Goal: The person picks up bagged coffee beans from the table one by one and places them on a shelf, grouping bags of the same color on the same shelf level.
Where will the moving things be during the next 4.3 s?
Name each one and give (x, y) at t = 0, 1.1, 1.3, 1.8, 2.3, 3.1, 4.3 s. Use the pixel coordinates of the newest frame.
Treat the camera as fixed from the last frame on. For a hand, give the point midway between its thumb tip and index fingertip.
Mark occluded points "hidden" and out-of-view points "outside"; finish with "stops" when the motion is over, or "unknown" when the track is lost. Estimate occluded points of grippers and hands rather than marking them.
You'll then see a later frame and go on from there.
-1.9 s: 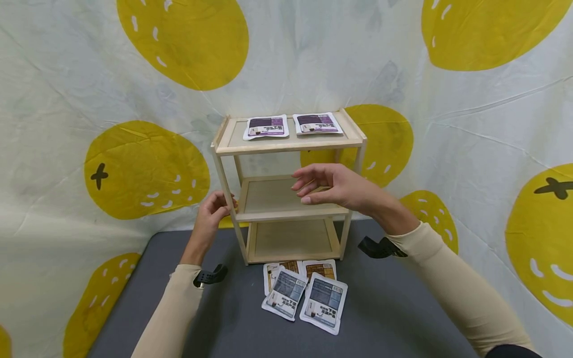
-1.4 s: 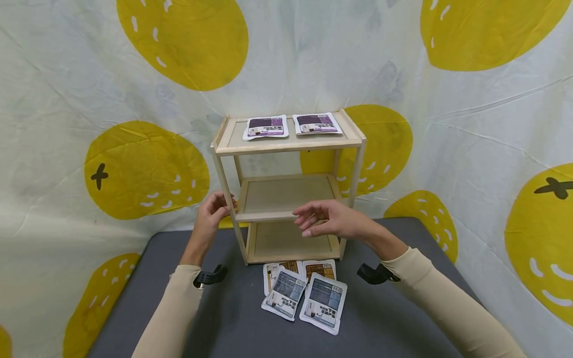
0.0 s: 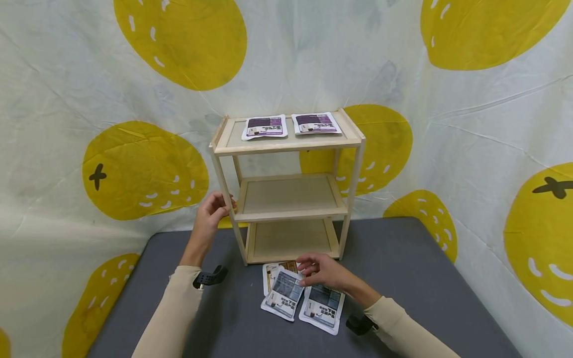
right hand: (304, 273) (294, 285) (291, 283) (290, 288) (288, 292) (288, 296) (297, 283)

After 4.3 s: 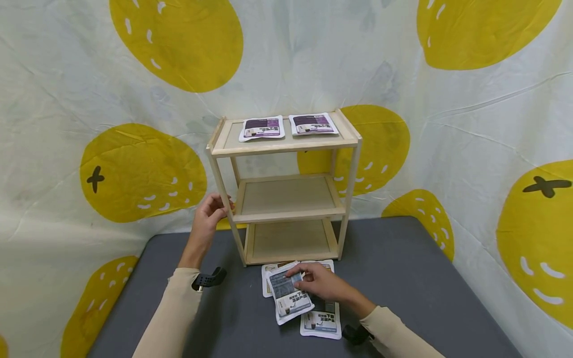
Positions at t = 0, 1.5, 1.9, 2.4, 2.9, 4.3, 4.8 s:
blue and white coffee bag: (289, 292) (296, 242) (301, 214) (303, 196) (305, 187) stops
right hand: (295, 283) (306, 232) (313, 207) (316, 189) (317, 181) (318, 186) (318, 194)

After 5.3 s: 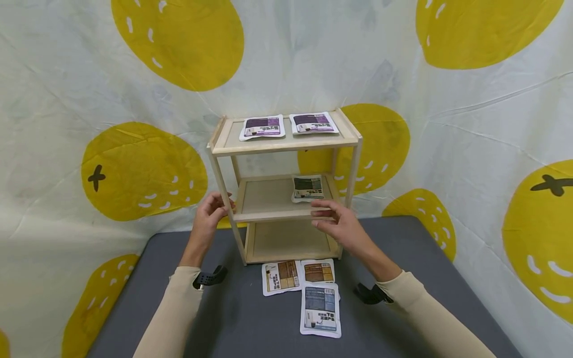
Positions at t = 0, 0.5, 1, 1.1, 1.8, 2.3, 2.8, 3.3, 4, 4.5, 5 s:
blue and white coffee bag: (320, 309) (320, 309) (320, 309) (320, 309) (317, 313) (315, 314) (313, 308) (311, 305) (307, 295) (304, 289) (301, 280)
right hand: (318, 214) (315, 244) (318, 273) (319, 279) (323, 304) (322, 300) (315, 292) (314, 297) (310, 285) (309, 282) (308, 272)

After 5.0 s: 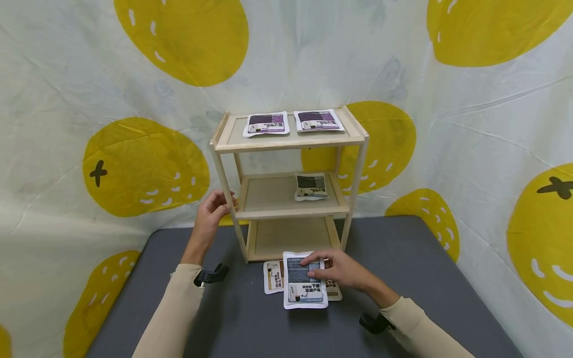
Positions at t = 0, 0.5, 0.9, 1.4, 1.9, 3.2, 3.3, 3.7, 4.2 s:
blue and white coffee bag: (304, 279) (300, 262) (295, 248) (289, 230) (282, 208) (275, 186) stops
right hand: (310, 272) (307, 254) (302, 239) (297, 220) (291, 197) (284, 175) stops

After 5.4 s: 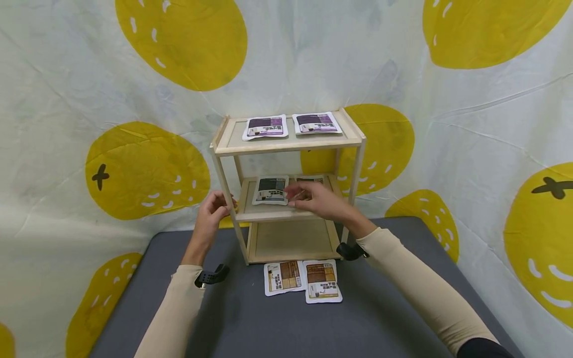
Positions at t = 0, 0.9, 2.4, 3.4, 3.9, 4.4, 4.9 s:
right hand: (292, 198) (301, 236) (329, 262) (323, 276) (324, 275) stops

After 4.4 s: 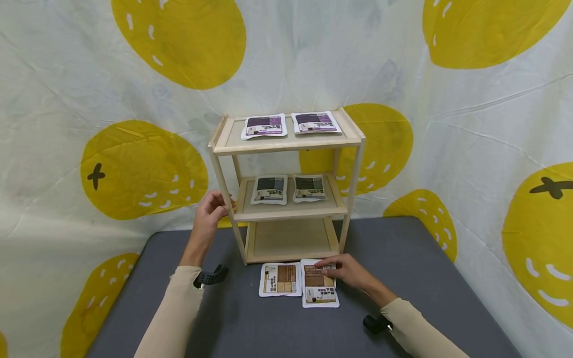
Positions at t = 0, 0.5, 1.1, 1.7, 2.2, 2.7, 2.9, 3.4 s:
brown and white coffee bag: (319, 283) (318, 280) (317, 280) (316, 273) (314, 264) (307, 246) (305, 242) (306, 235)
right hand: (325, 271) (325, 271) (325, 271) (324, 265) (322, 257) (316, 241) (314, 236) (315, 230)

